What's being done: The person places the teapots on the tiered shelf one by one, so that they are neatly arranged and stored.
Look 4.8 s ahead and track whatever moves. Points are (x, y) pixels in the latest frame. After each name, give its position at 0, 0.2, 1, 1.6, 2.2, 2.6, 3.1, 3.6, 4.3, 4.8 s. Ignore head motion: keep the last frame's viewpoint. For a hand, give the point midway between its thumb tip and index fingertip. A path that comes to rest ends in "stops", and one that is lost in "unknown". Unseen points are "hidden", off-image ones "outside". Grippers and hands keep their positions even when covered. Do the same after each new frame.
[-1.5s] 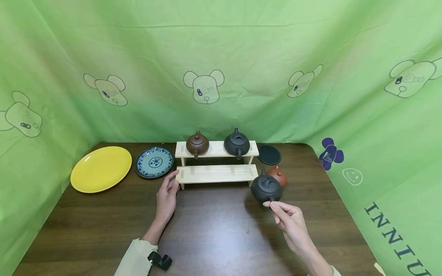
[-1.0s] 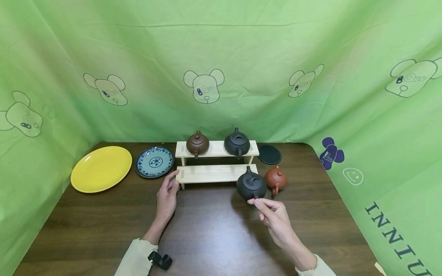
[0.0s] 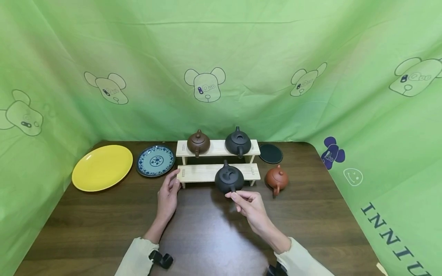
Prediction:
black clay teapot: (229, 179) (225, 178) (210, 178) (207, 174) (204, 169) stops
right hand: (231, 197) (227, 195) (211, 193) (206, 188) (201, 182) (200, 180) (200, 180) (203, 181) (216, 184) (228, 185)

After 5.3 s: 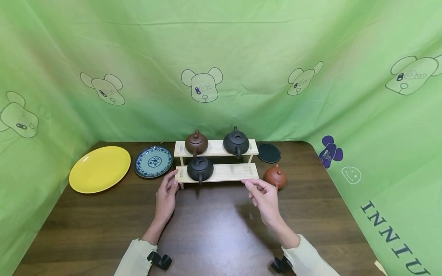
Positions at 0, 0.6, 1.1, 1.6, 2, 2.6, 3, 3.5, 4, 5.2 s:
red-orange clay teapot: (275, 177) (275, 177) (275, 177) (275, 177) (275, 177) (275, 178) (275, 177) (277, 176) (279, 173) (263, 175)
right hand: (248, 184) (276, 179) (284, 184) (287, 190) (280, 192) (273, 191) (275, 190) (277, 188) (278, 185) (263, 191)

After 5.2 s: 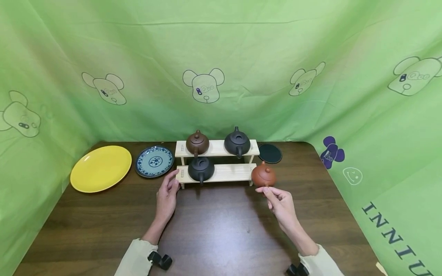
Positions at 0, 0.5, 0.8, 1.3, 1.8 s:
red-orange clay teapot: (264, 176) (253, 177) (251, 176) (247, 172) (241, 167)
right hand: (264, 191) (253, 193) (251, 192) (246, 187) (242, 181)

